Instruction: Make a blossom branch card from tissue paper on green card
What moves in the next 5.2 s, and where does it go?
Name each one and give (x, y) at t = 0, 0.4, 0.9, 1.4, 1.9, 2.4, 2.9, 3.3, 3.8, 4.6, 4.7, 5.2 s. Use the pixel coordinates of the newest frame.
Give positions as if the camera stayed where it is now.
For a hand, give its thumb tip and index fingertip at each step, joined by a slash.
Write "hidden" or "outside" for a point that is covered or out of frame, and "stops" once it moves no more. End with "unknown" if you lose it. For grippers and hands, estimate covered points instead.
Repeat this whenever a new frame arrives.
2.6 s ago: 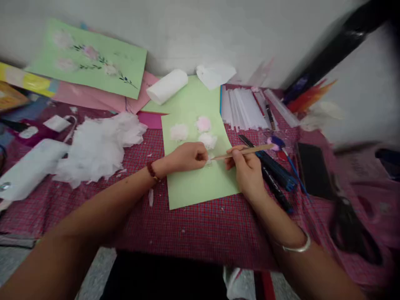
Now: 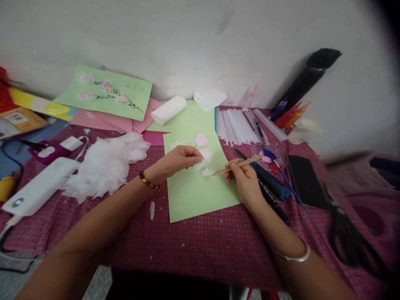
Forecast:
wooden stick: (238, 165) (234, 164) (238, 163) (234, 171) (228, 174) (234, 170) (237, 165) (236, 166) (237, 165) (239, 163) (242, 163) (237, 163)
white tissue piece: (201, 164) (198, 168) (206, 173) stops
white tissue piece: hidden hidden hidden hidden hidden hidden hidden (145, 148) (143, 148) (199, 174) (198, 174) (193, 174)
left hand: (201, 160)/(201, 163) (197, 164)/(198, 165) (194, 179)/(197, 182) (200, 173)/(203, 175) (199, 171)/(206, 169) (195, 168)/(204, 168) (171, 169)/(177, 168) (142, 150)/(142, 154) (140, 146)/(140, 148) (198, 173)/(197, 172) (197, 173)/(195, 172) (193, 173)/(192, 174)
right hand: (230, 163)/(227, 167) (225, 163)/(222, 167) (231, 162)/(227, 165) (223, 170)/(219, 176) (216, 174)/(212, 175) (222, 170)/(218, 172) (228, 165)/(227, 166) (227, 163)/(226, 166) (228, 163)/(225, 166) (231, 162)/(228, 167) (232, 162)/(229, 167) (228, 162)/(225, 167)

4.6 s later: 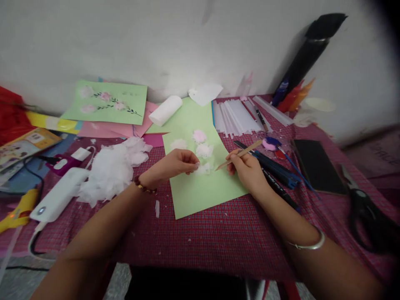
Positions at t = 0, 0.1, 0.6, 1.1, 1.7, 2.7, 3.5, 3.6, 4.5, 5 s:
wooden stick: (239, 154) (242, 154) (238, 155) (242, 153) (236, 156) (232, 156) (236, 156) stops
white tissue piece: (199, 170) (198, 170) (193, 171) (194, 171) (194, 172) (196, 172) (200, 164) (200, 164) (214, 170) (209, 169)
left hand: (198, 169)/(197, 168) (197, 169)/(195, 168) (193, 169)/(193, 170) (194, 169)/(192, 170) (194, 169)/(194, 171) (193, 170)/(195, 171) (200, 160)/(199, 162) (199, 159)/(198, 161) (210, 169)/(207, 169) (205, 167)/(202, 168)
right hand: (231, 154)/(228, 160) (232, 154)/(229, 159) (228, 154)/(225, 160) (232, 152)/(231, 158) (225, 156)/(223, 160) (222, 158)/(220, 163) (225, 156)/(224, 162) (224, 156)/(223, 162) (221, 156)/(222, 158) (225, 153)/(226, 156)

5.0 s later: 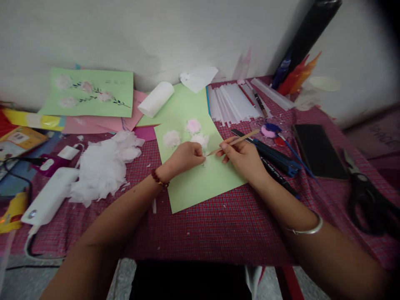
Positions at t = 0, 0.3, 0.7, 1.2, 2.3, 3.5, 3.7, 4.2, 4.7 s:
wooden stick: (233, 142) (233, 145) (229, 147) (234, 142) (237, 144) (225, 154) (228, 151) (231, 147) (232, 146)
white tissue piece: hidden hidden hidden hidden (143, 143) (186, 156) stops
left hand: (201, 159)/(198, 160) (201, 158)/(198, 160) (202, 141)/(197, 155) (189, 142)/(188, 150) (139, 143)/(143, 142) (186, 155)/(186, 155) (187, 157)/(188, 158) stops
right hand: (221, 143)/(223, 146) (221, 145)/(222, 150) (215, 149)/(216, 154) (228, 143)/(228, 147) (224, 146)/(225, 149) (212, 156)/(210, 159) (217, 151)/(216, 154) (220, 148)/(221, 154) (221, 146)/(221, 150)

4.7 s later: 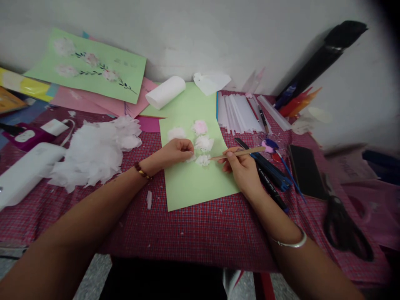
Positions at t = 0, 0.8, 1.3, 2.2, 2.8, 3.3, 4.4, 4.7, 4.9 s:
wooden stick: (238, 153) (235, 154) (241, 156) (236, 158) (242, 157) (243, 155) (240, 158) (241, 161) (229, 165)
white tissue piece: (191, 157) (201, 163) (209, 164) (204, 161) (204, 161) (204, 161) hidden hidden hidden
left hand: (192, 157)/(192, 158) (202, 160)/(201, 163) (207, 162)/(206, 165) (197, 147)/(197, 150) (195, 149)/(196, 152) (162, 149)/(170, 152) (190, 149)/(188, 149) (192, 156)/(192, 152) (192, 157)/(192, 152)
right hand: (227, 152)/(226, 156) (225, 152)/(223, 156) (229, 153)/(228, 160) (224, 156)/(221, 160) (229, 155)/(228, 159) (228, 156)/(229, 157) (229, 155)/(227, 159) (229, 160)/(223, 161) (221, 164)/(216, 166)

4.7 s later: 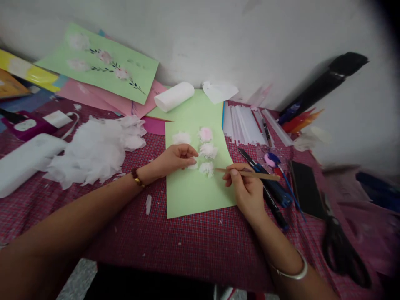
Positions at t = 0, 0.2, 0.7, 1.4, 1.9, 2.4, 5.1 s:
wooden stick: (247, 173) (233, 175) (223, 177) (246, 175) (235, 177) (233, 174) (249, 175)
white tissue piece: (193, 165) (194, 165) (194, 164) (198, 168) (192, 156) (200, 166) (207, 169)
left hand: (197, 163)/(197, 158) (196, 164)/(196, 158) (195, 165)/(197, 160) (195, 163)/(201, 156) (190, 158)/(190, 155) (193, 163)/(199, 164) (147, 122)/(144, 126)
right hand: (234, 170)/(228, 171) (226, 174)/(220, 175) (213, 175)/(213, 179) (239, 165)/(228, 159) (226, 169)/(219, 177) (226, 166)/(219, 173) (239, 164)/(229, 173)

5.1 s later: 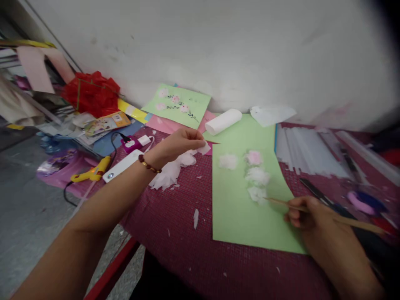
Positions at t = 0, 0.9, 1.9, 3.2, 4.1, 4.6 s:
wooden stick: (322, 214) (299, 205) (304, 214) (322, 205) (326, 206) (326, 207)
white tissue piece: (204, 148) (247, 183) (261, 193) stops
white tissue piece: hidden hidden hidden (191, 145) (221, 196) (228, 194)
left hand: (203, 145)/(200, 147) (245, 182)/(244, 181) (254, 196)/(255, 198) (194, 140)/(193, 141) (214, 175)/(215, 176) (225, 197)/(218, 196)
right hand: (303, 196)/(288, 205) (285, 201)/(275, 199) (287, 207)/(276, 210) (304, 195)/(297, 200) stops

